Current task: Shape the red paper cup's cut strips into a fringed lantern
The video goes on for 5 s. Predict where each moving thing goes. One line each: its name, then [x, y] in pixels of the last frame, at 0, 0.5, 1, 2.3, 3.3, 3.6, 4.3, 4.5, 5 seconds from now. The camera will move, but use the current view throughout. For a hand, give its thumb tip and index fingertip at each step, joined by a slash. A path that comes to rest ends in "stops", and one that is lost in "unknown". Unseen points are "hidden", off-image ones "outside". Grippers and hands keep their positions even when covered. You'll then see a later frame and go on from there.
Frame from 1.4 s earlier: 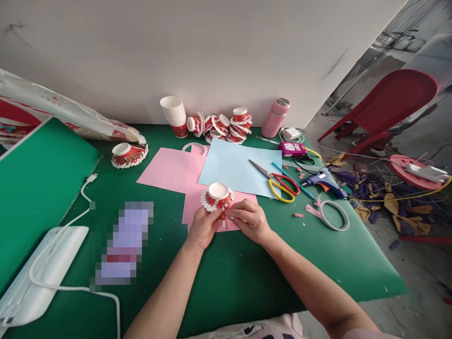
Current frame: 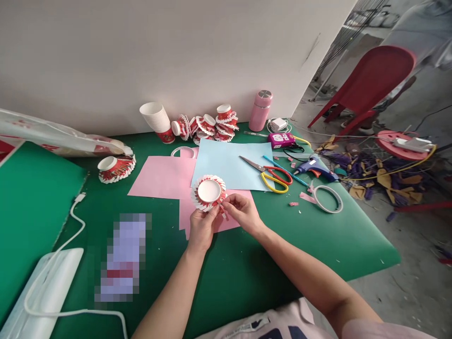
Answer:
right hand: [222, 203]/[224, 206] [221, 204]/[222, 208] [221, 205]/[221, 207] [220, 216]/[215, 213] [225, 207]/[224, 210] [225, 206]/[225, 210] [225, 204]/[224, 207] [221, 212]/[222, 208] [223, 210]/[222, 212]

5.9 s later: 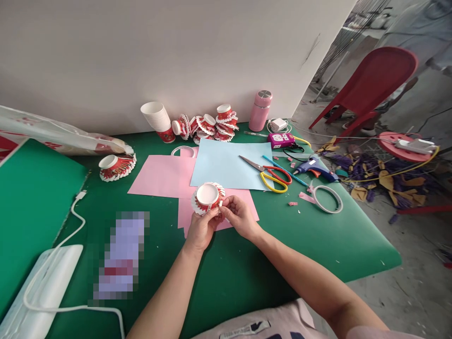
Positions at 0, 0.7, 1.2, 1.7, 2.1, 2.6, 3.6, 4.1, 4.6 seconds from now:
red and white fringed paper cup: [208, 198] [218, 192] [217, 191] [219, 191] [217, 192] [219, 192] [210, 193] [210, 193] [215, 194]
left hand: [219, 206]/[218, 197] [219, 203]/[223, 208] [224, 207]/[224, 204] [227, 209]/[226, 206] [226, 209]/[226, 203] [223, 207]/[224, 204] [220, 203]/[219, 205] [220, 203]/[220, 205] [223, 206]/[222, 202]

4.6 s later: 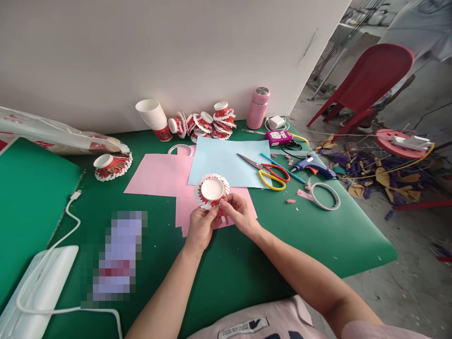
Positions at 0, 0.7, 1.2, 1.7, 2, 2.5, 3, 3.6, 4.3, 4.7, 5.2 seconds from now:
left hand: [221, 204]/[220, 200] [222, 204]/[222, 203] [220, 205]/[218, 203] [219, 204]/[217, 204] [220, 204]/[218, 206] [221, 206]/[220, 205] [221, 207]/[219, 204] [220, 213]/[219, 213] [216, 211]/[217, 205] [219, 212]/[219, 209] [222, 214]/[221, 208]
right hand: [221, 200]/[223, 206] [220, 201]/[223, 207] [221, 201]/[223, 207] [221, 201]/[224, 208] [223, 200]/[225, 208] [223, 201]/[227, 209] [220, 201]/[222, 206] [218, 207]/[224, 210] [243, 209]/[241, 206] [236, 211]/[236, 208] [238, 204]/[236, 201]

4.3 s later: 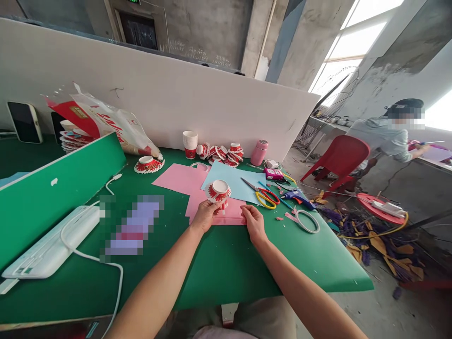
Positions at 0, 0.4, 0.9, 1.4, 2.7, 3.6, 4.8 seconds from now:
left hand: [224, 201]/[224, 201] [226, 202]/[225, 203] [228, 204]/[227, 201] [228, 199]/[227, 197] [227, 200]/[229, 199] [233, 203]/[233, 201] [226, 198]/[228, 197]
right hand: [243, 206]/[241, 208] [237, 206]/[237, 207] [239, 202]/[238, 201] [242, 204]/[240, 201] [234, 204]/[230, 203] [235, 200]/[234, 202] [233, 206]/[226, 204]

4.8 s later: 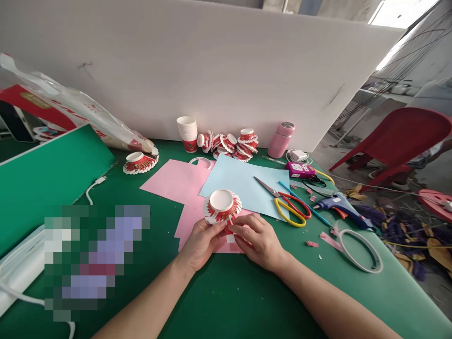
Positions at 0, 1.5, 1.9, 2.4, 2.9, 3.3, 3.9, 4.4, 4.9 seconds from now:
left hand: [227, 219]/[231, 217] [237, 227]/[237, 220] [235, 228]/[235, 219] [233, 227]/[234, 222] [233, 228]/[235, 221] [227, 221]/[226, 215] [226, 220]/[225, 216] [230, 224]/[231, 222] [232, 226]/[233, 220]
right hand: [238, 232]/[228, 230] [237, 226]/[237, 233] [236, 226]/[235, 234] [233, 230]/[236, 238] [231, 232]/[237, 240] [235, 238]/[232, 233] [229, 242]/[225, 240] [233, 237]/[231, 239] [234, 229]/[237, 236]

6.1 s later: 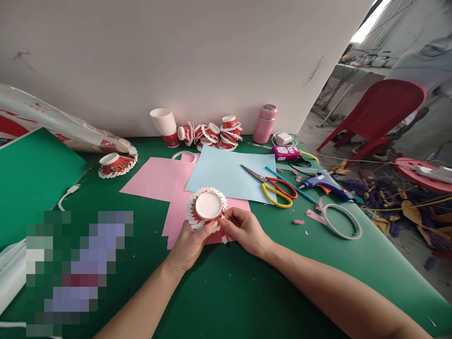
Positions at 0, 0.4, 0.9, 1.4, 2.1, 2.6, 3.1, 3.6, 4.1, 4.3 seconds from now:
red and white fringed paper cup: [207, 208] [210, 208] [216, 204] [215, 204] [201, 201] [204, 203] [196, 200] [196, 200] [201, 203] [206, 204]
left hand: [219, 219]/[221, 210] [220, 218]/[222, 205] [226, 222]/[228, 214] [222, 219]/[227, 213] [216, 214]/[215, 206] [217, 214]/[217, 209] [209, 210]/[204, 208] [208, 210]/[208, 204] [210, 212]/[212, 206] [215, 217]/[216, 210]
right hand: [218, 218]/[223, 224] [222, 216]/[227, 223] [227, 215]/[230, 220] [225, 214]/[230, 219] [216, 223]/[223, 226] [215, 226]/[223, 231] [224, 218]/[227, 220] [228, 222]/[223, 217] [223, 224]/[219, 221] [229, 216]/[225, 219]

